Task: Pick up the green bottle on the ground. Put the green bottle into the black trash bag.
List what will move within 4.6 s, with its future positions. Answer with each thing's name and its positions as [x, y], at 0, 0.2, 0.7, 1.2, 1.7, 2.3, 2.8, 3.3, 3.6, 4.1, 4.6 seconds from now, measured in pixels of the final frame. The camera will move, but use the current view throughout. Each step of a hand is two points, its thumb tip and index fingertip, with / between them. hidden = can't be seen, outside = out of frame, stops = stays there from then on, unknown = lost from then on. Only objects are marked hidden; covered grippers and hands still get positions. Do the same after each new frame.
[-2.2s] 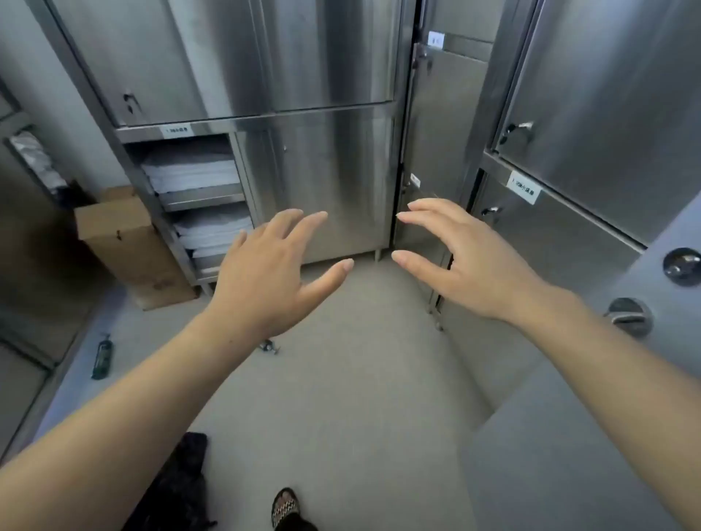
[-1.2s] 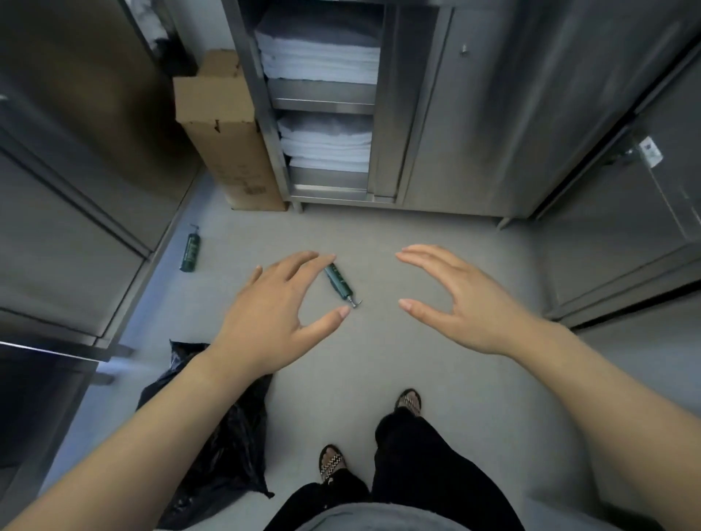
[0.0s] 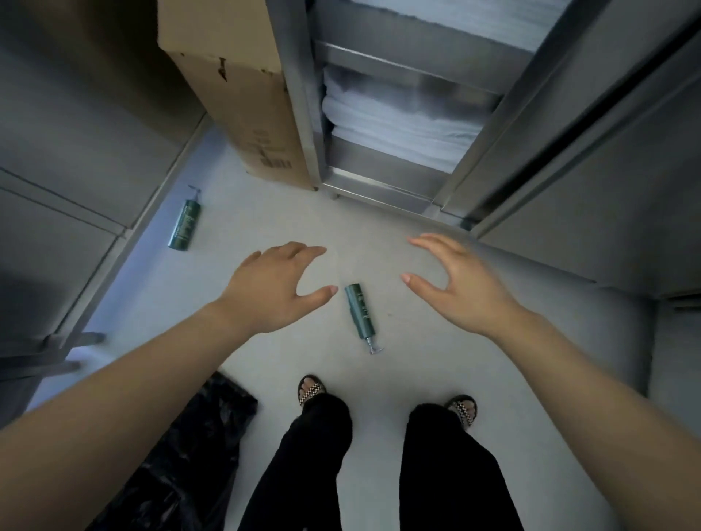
green pump bottle: [360, 313] [360, 313] [361, 313] [361, 312] [349, 296] [343, 301] [299, 303] [170, 326] [117, 283] [105, 240] [127, 232]
left hand: [333, 285]/[322, 248] [355, 289]/[347, 262] [358, 301]/[357, 283] [359, 322]/[365, 305] [350, 305]/[342, 294] [354, 307]/[352, 285] [311, 302]/[295, 271] [119, 313]/[64, 270] [40, 247]/outside [28, 183]/outside [70, 177]/[9, 155]
right hand: [403, 274]/[408, 239] [400, 277]/[402, 253] [388, 293]/[392, 279] [387, 304]/[390, 292] [381, 309]/[382, 295] [380, 309]/[383, 295] [340, 292]/[338, 273] [167, 268]/[177, 238] [87, 193]/[98, 167] [17, 109]/[37, 108] [62, 115]/[65, 115]

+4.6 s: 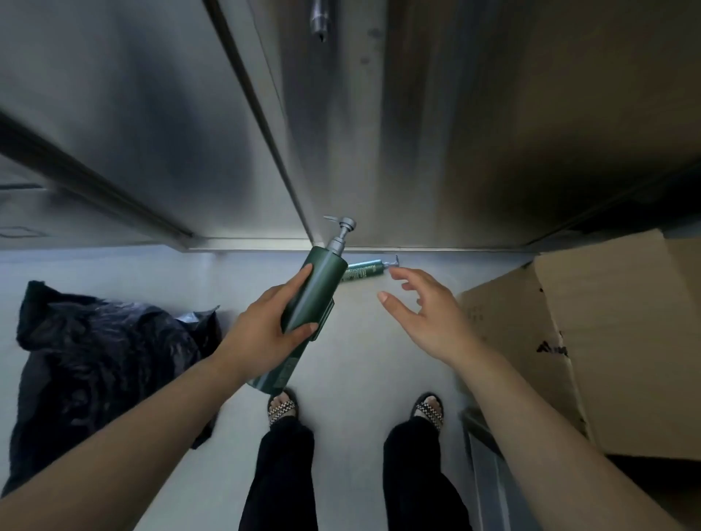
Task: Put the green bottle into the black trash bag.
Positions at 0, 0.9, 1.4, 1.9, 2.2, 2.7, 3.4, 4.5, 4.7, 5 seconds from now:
green pump bottle: [302, 315] [310, 319] [303, 318] [318, 327] [319, 328] [318, 330] [215, 359] hidden hidden hidden
green pump bottle: [363, 269] [363, 269] [360, 271] [369, 306] [370, 304] [364, 321] [292, 343] outside outside outside
left hand: [314, 322]/[305, 259] [315, 322]/[308, 296] [309, 318]/[297, 295] [324, 328]/[318, 303] [325, 329]/[321, 304] [324, 330]/[319, 306] [227, 357]/[198, 325] unknown
right hand: [380, 292]/[385, 268] [344, 293]/[348, 278] [343, 281]/[348, 265] [361, 309]/[364, 299] [359, 308]/[372, 288] [352, 321]/[362, 296] [276, 346]/[281, 299] unknown

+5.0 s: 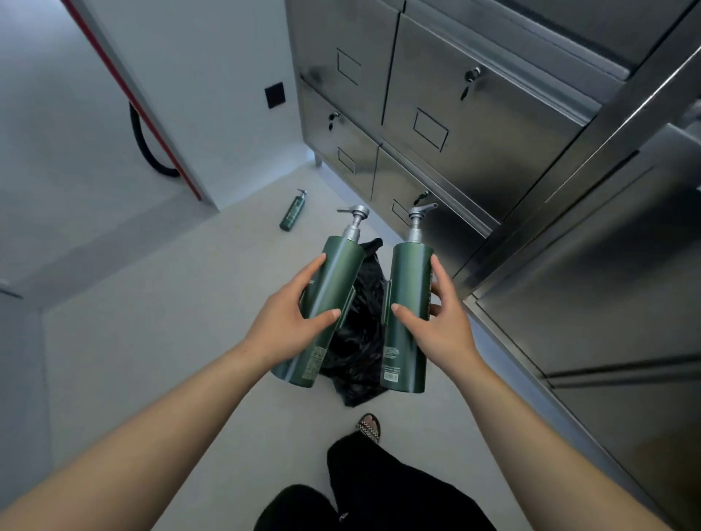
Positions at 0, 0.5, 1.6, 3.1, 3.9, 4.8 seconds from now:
green pump bottle: [322, 307] [325, 208] [321, 222] [340, 312] [338, 330] [341, 322]
green pump bottle: [407, 312] [405, 252] [328, 294] [346, 337] stops
left hand: [338, 311]/[325, 250] [328, 194]/[334, 144] [306, 208]/[342, 188] [325, 309]/[345, 299] [314, 273]/[332, 265] [288, 217]/[297, 211]
right hand: [393, 305]/[434, 253] [382, 210]/[430, 184] [309, 235]/[348, 254] [342, 314]/[352, 317] [338, 311]/[357, 318] [297, 227]/[311, 226]

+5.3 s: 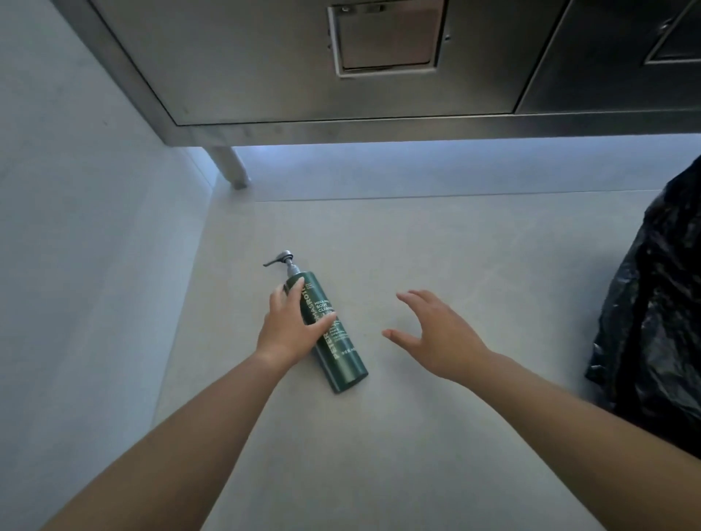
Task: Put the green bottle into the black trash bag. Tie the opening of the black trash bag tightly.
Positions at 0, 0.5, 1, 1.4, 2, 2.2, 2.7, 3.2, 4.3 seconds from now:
green pump bottle: [324, 330] [341, 336] [559, 364] outside outside outside outside stops
black trash bag: [655, 317] [655, 317] [655, 317] [655, 317] [655, 317] [625, 384] [694, 404] outside outside
left hand: [334, 313]/[301, 276] [355, 331]/[338, 281] [603, 373]/[616, 283] outside outside outside outside outside outside
right hand: [381, 327]/[397, 288] [428, 340]/[439, 300] outside outside outside outside outside outside unknown

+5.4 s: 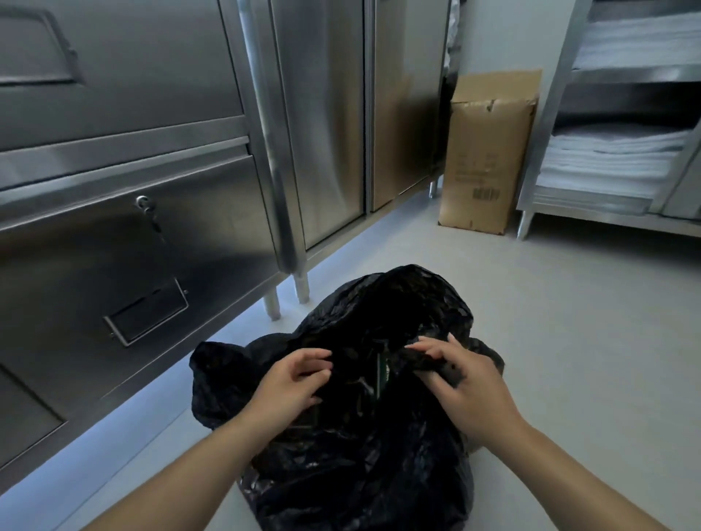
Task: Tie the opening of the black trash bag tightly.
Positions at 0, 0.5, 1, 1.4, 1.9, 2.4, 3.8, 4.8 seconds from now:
black trash bag: [356, 405] [340, 393] [342, 399] [350, 406] [396, 367] [414, 385] [408, 390] [421, 403]
left hand: [328, 370]/[335, 353] [200, 376]/[190, 357] [214, 342]/[183, 346] [249, 327]/[249, 343] [396, 278]/[380, 284] [506, 305]/[500, 289] [444, 292]/[452, 315] [494, 375]/[481, 355]
right hand: [412, 366]/[409, 363] [345, 316]/[323, 318] [292, 354]/[289, 333] [329, 355]/[332, 337] [468, 282]/[471, 269] [516, 300]/[508, 294] [502, 295]/[479, 295] [521, 291]/[525, 253]

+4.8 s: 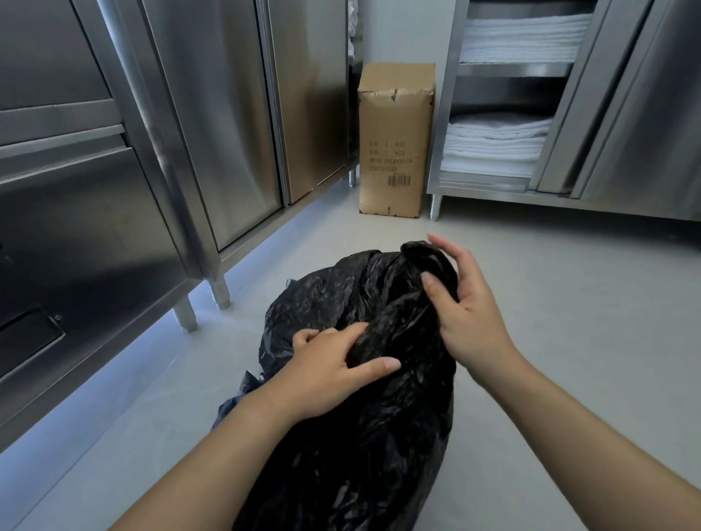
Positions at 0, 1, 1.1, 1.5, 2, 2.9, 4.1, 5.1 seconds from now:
black trash bag: [350, 394] [364, 403] [362, 401] [364, 371] [356, 371] [370, 348] [353, 369] [351, 387]
left hand: [402, 359]/[394, 340] [384, 327]/[402, 280] [376, 318]/[400, 285] [361, 280]/[346, 248] [344, 283]/[324, 252] [301, 257]/[310, 237] [359, 307]/[357, 288] [357, 299]/[329, 279]
right hand: [422, 273]/[421, 237] [445, 276]/[451, 246] [442, 275]/[446, 254] [399, 296]/[387, 280] [358, 338]/[356, 323] [498, 215]/[478, 215] [370, 290]/[365, 277] [355, 327]/[352, 274]

